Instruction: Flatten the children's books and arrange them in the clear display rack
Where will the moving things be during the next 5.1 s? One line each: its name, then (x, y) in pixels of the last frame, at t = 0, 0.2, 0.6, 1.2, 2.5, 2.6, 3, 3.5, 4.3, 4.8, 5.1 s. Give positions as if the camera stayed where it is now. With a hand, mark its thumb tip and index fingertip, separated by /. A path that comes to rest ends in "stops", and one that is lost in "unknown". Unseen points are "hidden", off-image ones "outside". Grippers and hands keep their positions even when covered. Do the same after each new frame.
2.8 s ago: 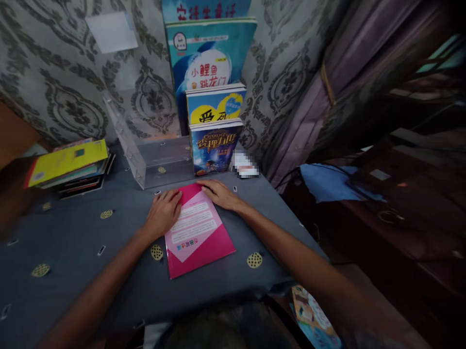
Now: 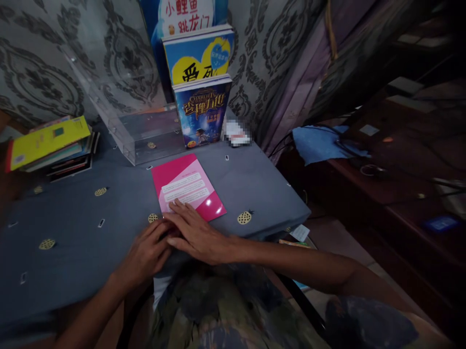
pink children's book: (186, 193) (186, 193) (180, 193) (181, 200) (173, 197) (172, 197) (172, 196) (173, 198) (173, 197) (172, 188) (172, 188)
left hand: (169, 241)/(180, 236) (172, 238)/(181, 230) (152, 232)/(165, 222) (171, 191)/(175, 185) (209, 179)/(204, 181) (209, 177)/(204, 181) (205, 175)/(203, 181) (207, 177)/(203, 181) (188, 188)/(187, 175) (194, 211)/(193, 189) (192, 218)/(195, 203)
right hand: (166, 240)/(161, 213) (190, 230)/(185, 206) (193, 237)/(187, 213) (192, 195)/(184, 192) (224, 157)/(217, 154) (225, 156)/(218, 154) (225, 156)/(218, 153) (221, 161)/(211, 156) (197, 171)/(195, 164) (185, 166)/(181, 154) (186, 166)/(180, 158)

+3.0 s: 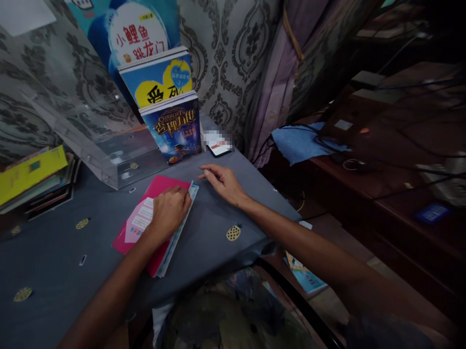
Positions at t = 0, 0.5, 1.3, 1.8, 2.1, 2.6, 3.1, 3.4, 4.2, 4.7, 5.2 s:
pink children's book: (154, 221) (156, 222) (157, 220) (156, 210) (155, 211) (152, 214) (149, 215) stops
left hand: (187, 193)/(186, 199) (189, 195)/(187, 199) (172, 208)/(171, 194) (179, 234)/(177, 209) (177, 241)/(180, 224) (177, 240)/(177, 229) (176, 239)/(179, 231) (175, 237)/(179, 232) (172, 235)/(179, 233) (177, 242)/(180, 231) (171, 257)/(184, 237)
right hand: (203, 171)/(197, 169) (199, 178)/(189, 173) (179, 189)/(178, 182) (168, 184)/(163, 172) (169, 185)/(163, 176) (180, 210)/(170, 208) (187, 220)/(176, 215) (187, 220)/(178, 214) (186, 219)/(177, 215) (189, 242)/(181, 241) (196, 245)/(179, 241)

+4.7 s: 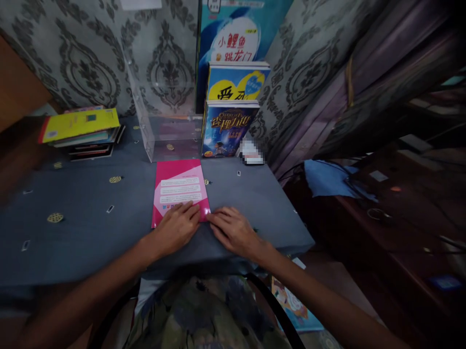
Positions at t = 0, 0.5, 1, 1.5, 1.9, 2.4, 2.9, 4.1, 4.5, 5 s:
pink children's book: (181, 193) (181, 192) (181, 191) (182, 192) (184, 211) (183, 228) (176, 167) (180, 150) (181, 150) (185, 151)
left hand: (198, 222)/(201, 214) (188, 233)/(204, 220) (170, 231)/(185, 220) (169, 229)/(182, 213) (172, 256)/(183, 238) (148, 262)/(162, 247) (139, 152)/(149, 151) (168, 162)/(161, 155) stops
right hand: (211, 225)/(202, 222) (215, 230)/(202, 221) (209, 225)/(200, 218) (194, 174)/(192, 165) (196, 188)/(192, 176) (211, 210)/(199, 201) (203, 180)/(195, 178) (201, 163)/(198, 162) (202, 164)/(199, 160) (204, 168)/(201, 159)

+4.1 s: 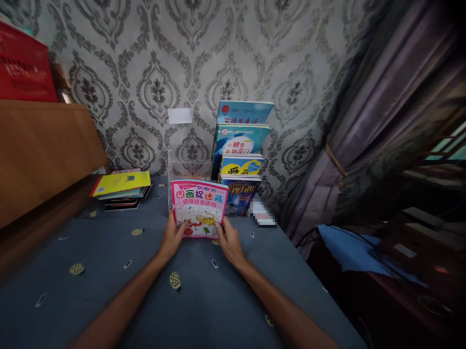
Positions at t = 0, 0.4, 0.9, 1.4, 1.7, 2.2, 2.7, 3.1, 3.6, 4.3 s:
pink children's book: (198, 209) (199, 210) (201, 211) (203, 211) (199, 213) (198, 209) (191, 189) (189, 165) (184, 107) (182, 116)
left hand: (187, 219)/(181, 212) (187, 220)/(181, 212) (186, 220)/(180, 211) (186, 219)/(182, 212) (181, 218)/(179, 216) (182, 212)/(180, 212) (176, 193)/(175, 194) (169, 169)/(166, 174) (165, 121)/(163, 120) (169, 127)/(168, 124)
right hand: (216, 223)/(212, 221) (217, 224)/(214, 219) (219, 228)/(216, 219) (220, 228)/(216, 220) (220, 228)/(214, 222) (219, 214)/(213, 212) (214, 194)/(210, 196) (215, 169)/(210, 171) (212, 111)/(207, 111) (209, 113)/(202, 114)

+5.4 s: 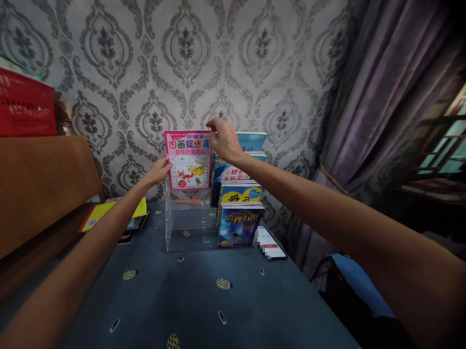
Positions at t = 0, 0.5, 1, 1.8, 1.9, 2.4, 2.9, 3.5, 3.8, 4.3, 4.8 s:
yellow children's book: (111, 213) (111, 213) (111, 213) (111, 213) (111, 213) (111, 213) (116, 214) (118, 219) (121, 248) (148, 302) (172, 303)
right hand: (212, 133)/(204, 128) (221, 165)/(209, 162) (218, 215)/(206, 216) (224, 236)/(214, 237) (224, 239)/(213, 241) (219, 266)/(207, 266) (212, 293)/(204, 297) (213, 295)/(202, 296) (213, 294)/(202, 296) (214, 289)/(203, 287) (206, 302)/(197, 290)

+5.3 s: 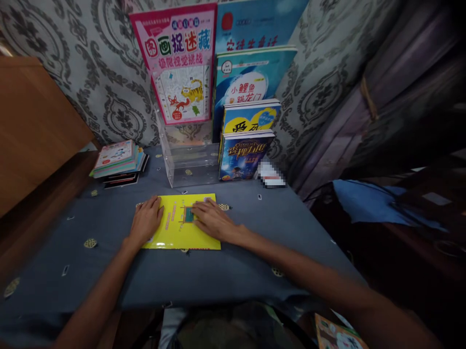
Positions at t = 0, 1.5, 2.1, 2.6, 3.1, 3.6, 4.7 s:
yellow children's book: (178, 221) (181, 221) (182, 221) (182, 222) (197, 241) (205, 226) (205, 225)
left hand: (161, 208)/(161, 199) (193, 208)/(196, 200) (187, 208)/(190, 199) (162, 208)/(162, 201) (200, 212)/(200, 200) (209, 206)/(211, 196) (185, 200)/(187, 194)
right hand: (193, 221)/(188, 216) (211, 211)/(206, 199) (212, 212)/(206, 199) (212, 213)/(207, 202) (238, 259)/(229, 249) (230, 244)/(225, 245) (223, 196)/(215, 188)

